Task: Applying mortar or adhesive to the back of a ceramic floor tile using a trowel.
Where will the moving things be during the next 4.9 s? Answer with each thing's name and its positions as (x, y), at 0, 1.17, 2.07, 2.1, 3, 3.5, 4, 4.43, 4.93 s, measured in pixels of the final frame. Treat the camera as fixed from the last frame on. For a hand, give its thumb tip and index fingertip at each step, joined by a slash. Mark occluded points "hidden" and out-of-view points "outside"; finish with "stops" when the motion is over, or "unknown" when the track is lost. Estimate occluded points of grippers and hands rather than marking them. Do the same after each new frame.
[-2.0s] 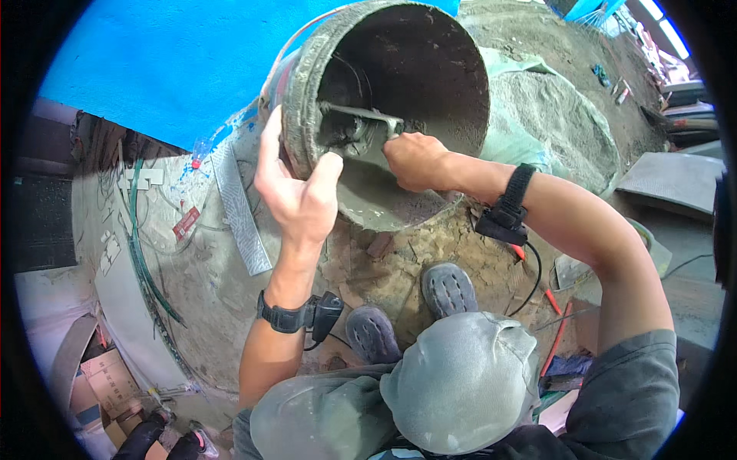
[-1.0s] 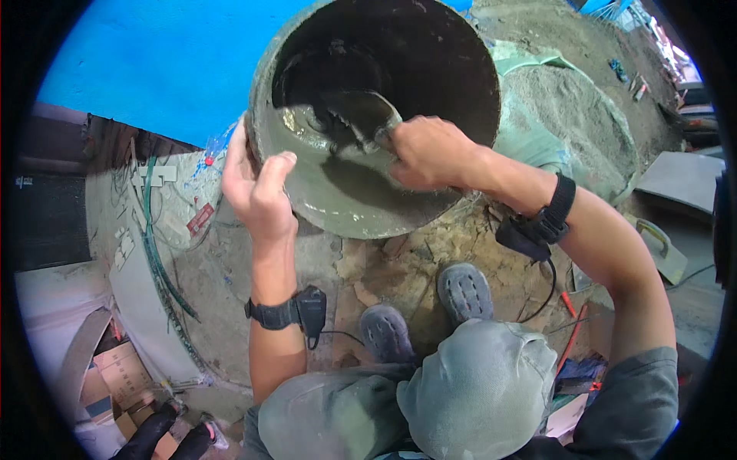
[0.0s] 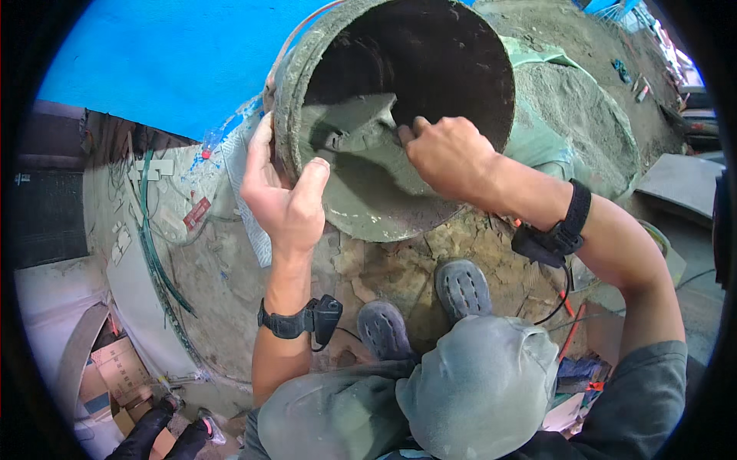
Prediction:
red and white mortar-caked bucket: (389, 115) (374, 116) (298, 22) stops
wooden-handled steel trowel: (363, 121) (423, 208) (308, 23) (306, 16) outside hidden (280, 0) (371, 28) (249, 4)
long narrow ceramic tile: (245, 201) (245, 201) (242, 186) (247, 189) (177, 249) (114, 59) hidden hidden (168, 69)
left hand: (314, 158)/(280, 106) (385, 228)/(342, 178) (245, 166)/(236, 172) (257, 188)/(241, 197) (190, 311)/(187, 286) (58, 192)/(114, 101) unknown
right hand: (431, 164)/(430, 159) (403, 208)/(405, 197) (426, 77)/(413, 78) (419, 75)/(405, 72) outside/(485, 14) (372, 30)/outside (391, 118)/(358, 53) (475, 148)/(461, 91) (407, 13)/(452, 21)

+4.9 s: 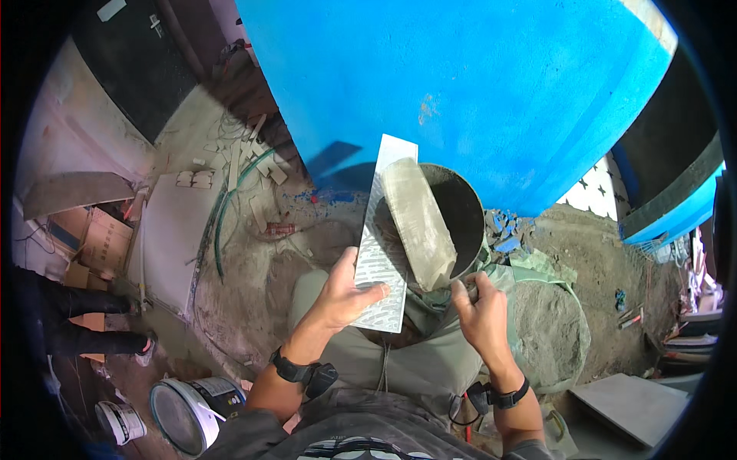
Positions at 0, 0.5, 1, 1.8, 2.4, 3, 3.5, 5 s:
wooden-handled steel trowel: (421, 230) (454, 209) (441, 227) (442, 212) (430, 247) (443, 229) (466, 214) (422, 265)
long narrow ceramic tile: (383, 233) (383, 244) (381, 255) (366, 263) (359, 246) (367, 267) (379, 277) (359, 263)
left hand: (387, 288)/(380, 257) (376, 311)/(372, 277) (368, 323)/(366, 288) (350, 332)/(351, 294) (341, 313)/(348, 273) (347, 334)/(350, 292) (345, 356)/(349, 310) (349, 327)/(348, 290)
right hand: (455, 284)/(468, 287) (472, 254)/(481, 260) (458, 268)/(469, 272) (460, 260)/(472, 263) (444, 305)/(457, 306) (469, 283)/(485, 284) (494, 260)/(509, 261) (461, 312)/(476, 309)

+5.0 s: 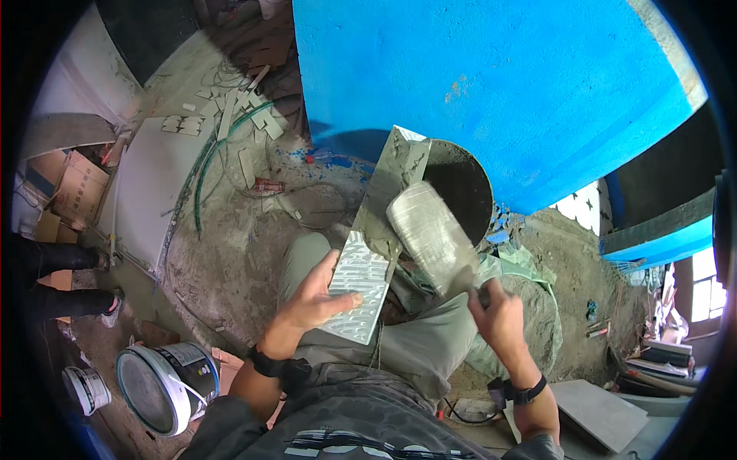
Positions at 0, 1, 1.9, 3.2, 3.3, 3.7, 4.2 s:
wooden-handled steel trowel: (435, 242) (462, 212) (490, 179) (477, 196) (472, 196) (464, 193) (481, 190)
long narrow ceramic tile: (378, 230) (377, 240) (390, 250) (381, 238) (383, 237) (388, 240) (371, 232)
left hand: (360, 299)/(360, 258) (347, 316)/(349, 277) (331, 329)/(338, 294) (338, 312)/(345, 277) (339, 311)/(347, 275) (333, 318)/(346, 277) (323, 320)/(324, 285)
right hand: (470, 294)/(484, 293) (486, 261)/(497, 265) (522, 221)/(533, 226) (480, 244)/(489, 254) (475, 246)/(483, 254) (464, 242)/(474, 250) (496, 243)/(507, 248)

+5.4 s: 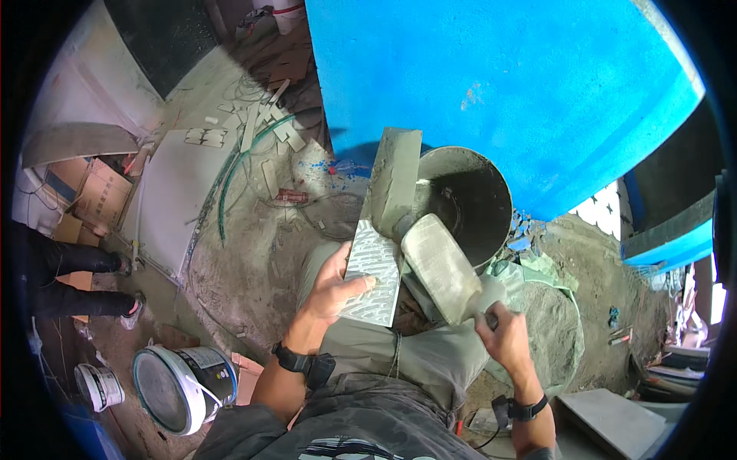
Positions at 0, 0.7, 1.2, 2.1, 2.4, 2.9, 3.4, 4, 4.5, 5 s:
red and white mortar-caked bucket: (449, 207) (449, 207) (449, 207) (450, 214) (462, 254) (464, 268) (464, 272) (461, 263) (441, 221) (430, 218)
wooden-handled steel trowel: (443, 270) (567, 223) (570, 256) (503, 242) (468, 235) (449, 251) (468, 255) (451, 306) (501, 235) (480, 232)
long narrow ceramic tile: (385, 224) (287, 206) (309, 242) stops
left hand: (373, 283)/(376, 247) (288, 244)/(286, 226) (321, 262)/(317, 257) (408, 211)/(403, 207) (424, 271)/(425, 249) (423, 293)/(421, 270) (422, 298)/(420, 277) (432, 302)/(427, 270) (419, 196)/(414, 192) (281, 241)/(282, 239)
right hand: (477, 318)/(490, 318) (575, 282)/(579, 285) (573, 312)/(585, 303) (524, 305)/(530, 292) (483, 260)/(487, 260) (457, 279)/(461, 280) (463, 283)/(463, 283) (439, 279)/(435, 280) (525, 292)/(515, 288) (506, 297)/(498, 287)

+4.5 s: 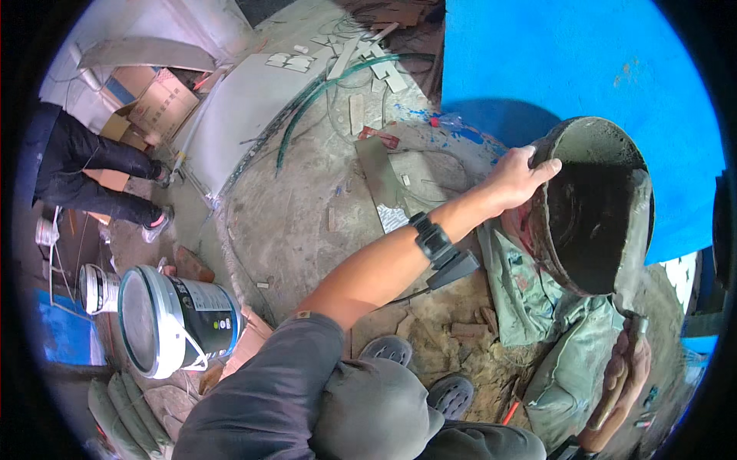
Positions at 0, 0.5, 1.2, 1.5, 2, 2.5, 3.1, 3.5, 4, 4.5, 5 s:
wooden-handled steel trowel: (633, 253) (628, 238) (630, 237) (597, 221) (529, 217) (533, 243) (508, 305) (518, 270) (504, 246) (447, 284) (499, 301)
long narrow ceramic tile: (385, 190) (385, 190) (388, 196) (376, 191) (421, 235) (446, 223) (440, 217) (423, 194) (432, 213) (425, 213) (421, 221)
left hand: (558, 163)/(543, 160) (346, 189)/(347, 188) (369, 179)/(375, 178) (357, 173)/(363, 173) (410, 189)/(433, 194) (425, 164)/(468, 163) (414, 151)/(457, 148) (388, 138)/(433, 134) (406, 165)/(436, 166) (401, 169)/(429, 170) (397, 170)/(419, 174)
right hand: (642, 340)/(625, 330) (643, 343)/(625, 325) (629, 370)/(623, 343) (607, 357)/(600, 364) (560, 348)/(542, 332) (495, 349)/(521, 328) (515, 347)/(525, 331) (535, 338)/(546, 338) (536, 303)/(549, 313) (492, 335)/(503, 338) (518, 346)/(527, 351)

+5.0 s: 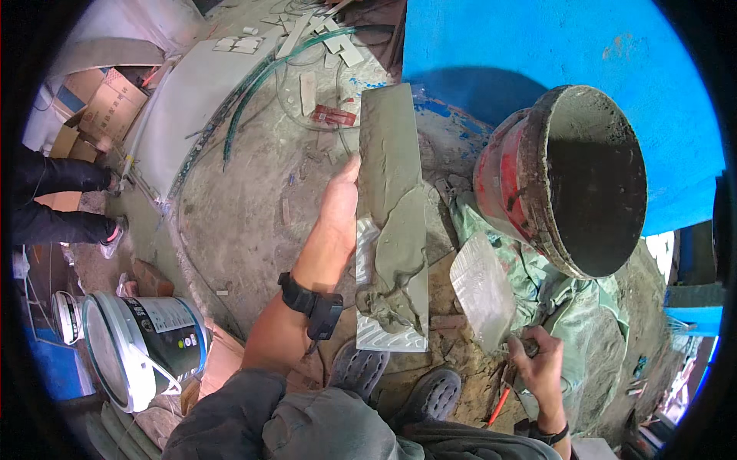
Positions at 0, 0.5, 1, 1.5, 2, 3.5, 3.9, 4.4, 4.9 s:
wooden-handled steel trowel: (484, 293) (475, 237) (464, 239) (469, 245) (485, 247) (407, 260) (397, 252) (464, 210) (445, 250)
long narrow ceramic tile: (391, 216) (395, 228) (398, 227) (404, 231) (385, 218) (342, 218) (343, 226) (342, 230) (344, 218)
left hand: (356, 152)/(383, 154) (365, 162)/(390, 166) (366, 164)/(393, 170) (373, 165)/(401, 171) (343, 167)/(384, 151) (324, 187)/(366, 170) (329, 190)/(372, 169) (312, 198)/(368, 172) (314, 190)/(356, 166)
right hand: (509, 342)/(520, 346) (488, 299)/(499, 307) (480, 297)/(493, 303) (482, 303)/(492, 307) (486, 308)/(495, 316) (479, 318)/(490, 311) (466, 307)/(483, 304) (505, 266)/(521, 262) (468, 308)/(481, 308)

